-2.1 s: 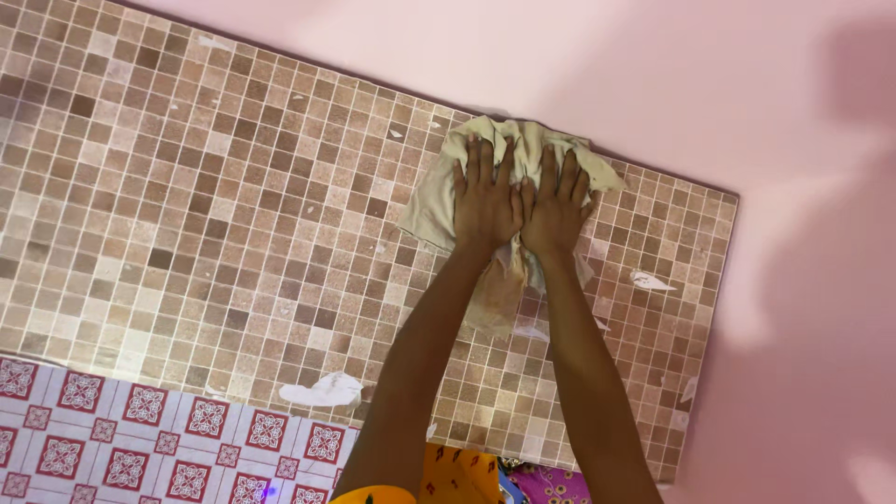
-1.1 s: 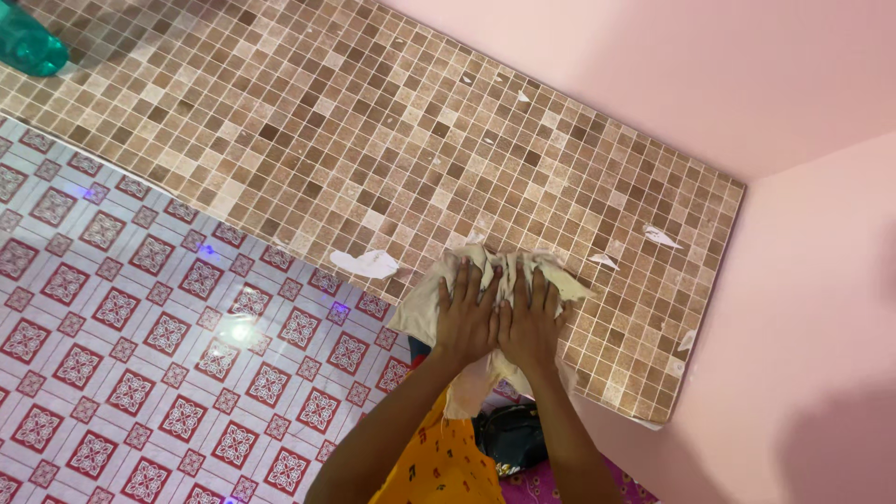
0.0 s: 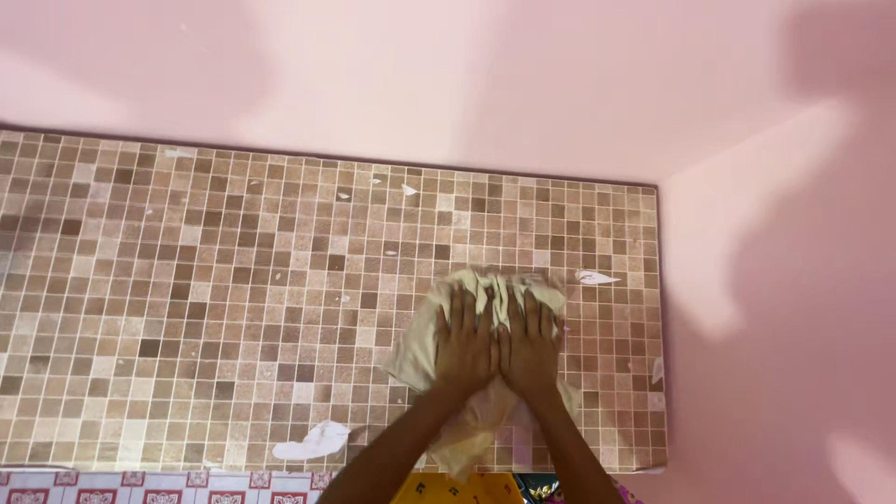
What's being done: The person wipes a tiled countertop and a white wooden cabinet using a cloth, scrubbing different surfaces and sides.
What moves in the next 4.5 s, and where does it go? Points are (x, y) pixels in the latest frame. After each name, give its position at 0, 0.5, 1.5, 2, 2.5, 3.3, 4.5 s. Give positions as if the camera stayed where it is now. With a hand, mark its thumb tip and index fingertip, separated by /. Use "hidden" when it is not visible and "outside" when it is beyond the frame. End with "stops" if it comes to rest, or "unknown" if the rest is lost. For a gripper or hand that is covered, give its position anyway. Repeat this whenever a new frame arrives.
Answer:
beige cleaning cloth: (483, 353) (526, 303) (544, 391) (373, 417) (202, 381) (130, 370) (136, 371)
left hand: (497, 332)/(486, 291) (543, 288)/(536, 253) (559, 374)/(556, 330) (361, 429)/(336, 392) (169, 387)/(114, 382) (92, 381)/(38, 392) (119, 388)/(129, 375)
right hand: (502, 328)/(514, 295) (548, 282)/(562, 251) (563, 370)/(593, 339) (374, 408)/(371, 364) (188, 369)/(158, 331) (90, 370)/(43, 349) (85, 396)/(32, 376)

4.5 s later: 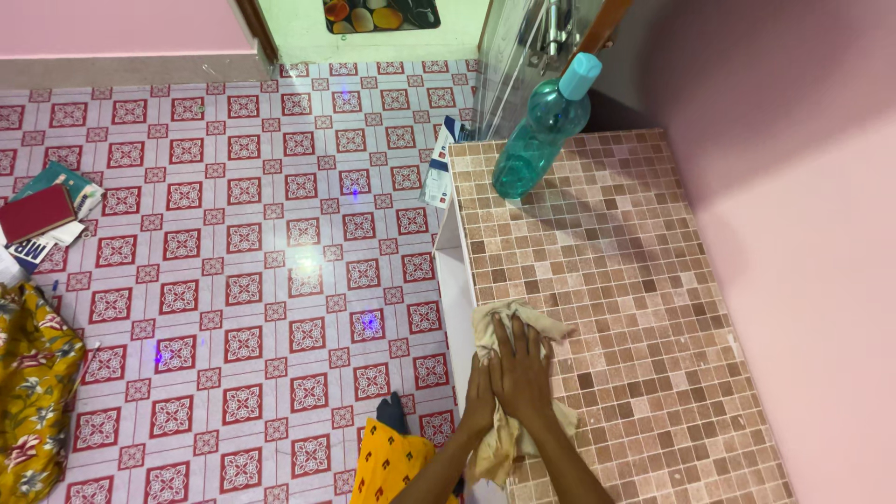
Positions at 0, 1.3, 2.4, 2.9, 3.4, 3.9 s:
beige cleaning cloth: (512, 375) (543, 408) outside outside outside hidden
left hand: (488, 358)/(483, 342) (558, 423)/(554, 384) outside outside outside unknown
right hand: (492, 356)/(500, 317) (561, 422)/(590, 399) outside outside outside unknown

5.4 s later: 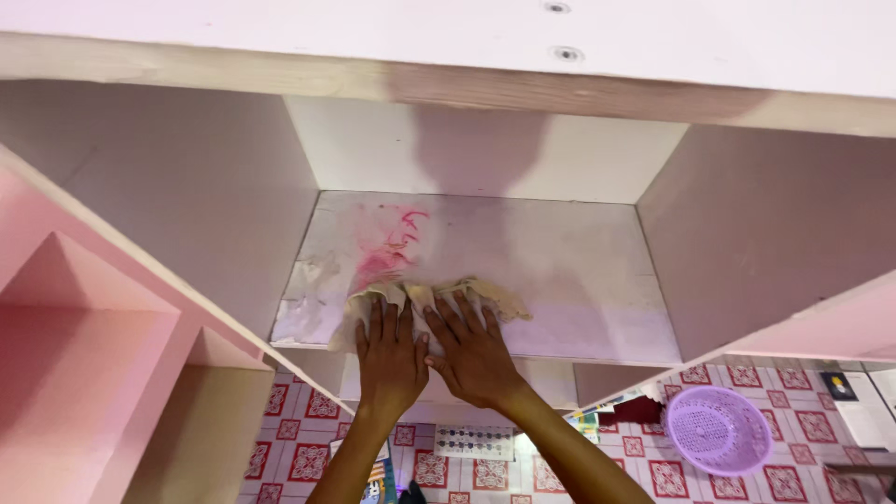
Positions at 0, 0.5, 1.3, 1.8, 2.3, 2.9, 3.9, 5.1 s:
beige cleaning cloth: (424, 311) (561, 337) (333, 340) (427, 364) (624, 312) (586, 253) (565, 279) (503, 365)
left hand: (423, 337)/(405, 303) (578, 325)/(572, 284) (322, 333)/(305, 292) (416, 384)/(410, 359) (622, 334)/(624, 308) (593, 275)/(574, 258) (570, 315)/(561, 313) (519, 366)/(498, 350)
right hand: (428, 357)/(429, 310) (585, 328)/(598, 295) (320, 333)/(330, 284) (460, 410)/(429, 370) (658, 347)/(648, 324) (632, 280)/(635, 229) (561, 291)/(555, 246) (480, 380)/(463, 349)

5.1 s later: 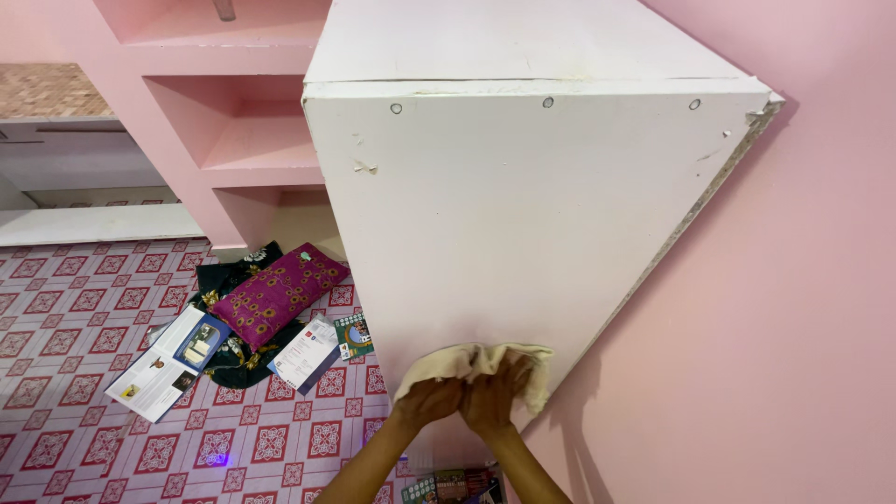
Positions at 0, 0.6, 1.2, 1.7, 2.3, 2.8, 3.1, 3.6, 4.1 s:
beige cleaning cloth: (476, 370) (529, 326) (483, 393) (424, 415) (518, 355) (449, 317) (420, 338) (554, 262) (485, 360)
left hand: (471, 369)/(476, 338) (518, 332)/(521, 313) (458, 404)/(457, 385) (423, 419)/(409, 403) (502, 374)/(500, 353) (445, 331)/(440, 300) (417, 355)/(408, 323) (531, 280)/(535, 246) (474, 371)/(483, 344)
right hand: (465, 368)/(485, 339) (524, 330)/(537, 305) (467, 388)/(482, 379) (407, 412)/(394, 392) (505, 352)/(518, 332) (437, 323)/(442, 292) (417, 352)/(401, 328) (531, 265)/(557, 223) (477, 373)/(507, 340)

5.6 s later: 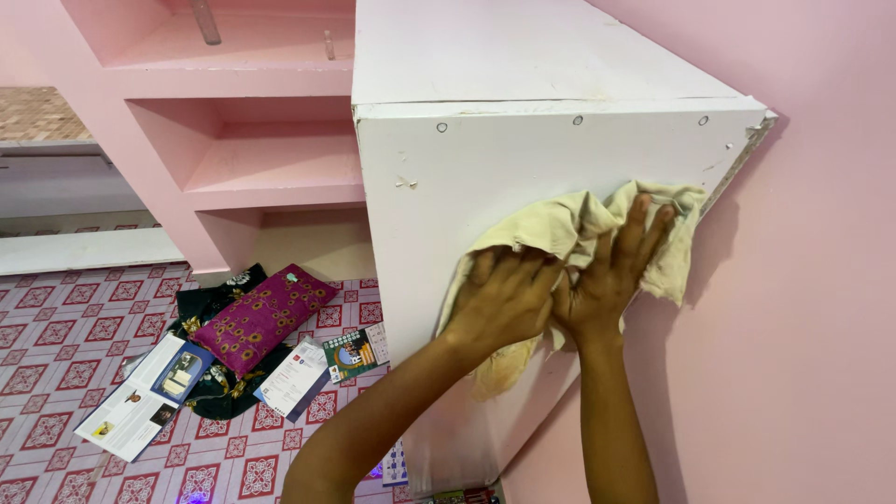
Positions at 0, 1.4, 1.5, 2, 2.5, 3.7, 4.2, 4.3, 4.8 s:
beige cleaning cloth: (567, 259) (502, 411) (489, 423) (405, 405) (312, 247) (78, 157) (29, 126) (26, 126) (18, 198)
left hand: (545, 286)/(557, 250) (461, 433)/(454, 369) (450, 446)/(439, 382) (387, 429)/(332, 389) (302, 291)/(225, 251) (75, 190)/outside (41, 161)/outside (34, 161)/outside (18, 200)/outside
right hand: (535, 260)/(567, 212) (474, 432)/(490, 401) (470, 439)/(479, 411) (386, 442)/(404, 418) (331, 269)/(313, 253) (152, 161)/(97, 130) (82, 113)/(45, 91) (69, 111)/(40, 94) (14, 194)/(7, 176)

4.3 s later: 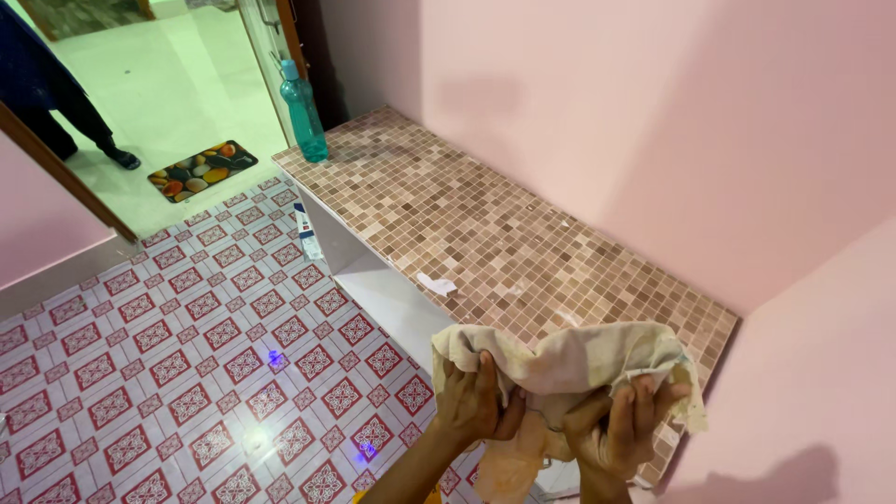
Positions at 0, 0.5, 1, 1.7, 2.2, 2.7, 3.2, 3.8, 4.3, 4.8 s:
beige cleaning cloth: (560, 381) (447, 281) (439, 226) (390, 226) (406, 160) (400, 191) (414, 144) (451, 177) (490, 262) (397, 261)
left hand: (520, 389)/(480, 349) (445, 280)/(436, 248) (436, 220)/(431, 195) (387, 250)/(375, 222) (400, 152)/(387, 135) (397, 201)/(382, 179) (408, 142)/(390, 130) (447, 168)/(442, 151) (493, 249)/(499, 225) (395, 253)/(398, 223)
right hand: (619, 395)/(620, 379) (447, 276)/(456, 251) (438, 219)/(448, 201) (385, 225)/(392, 198) (402, 157)/(408, 143) (398, 199)/(402, 178) (410, 146)/(415, 132) (451, 174)/(462, 159) (495, 251)/(517, 239) (400, 256)/(420, 240)

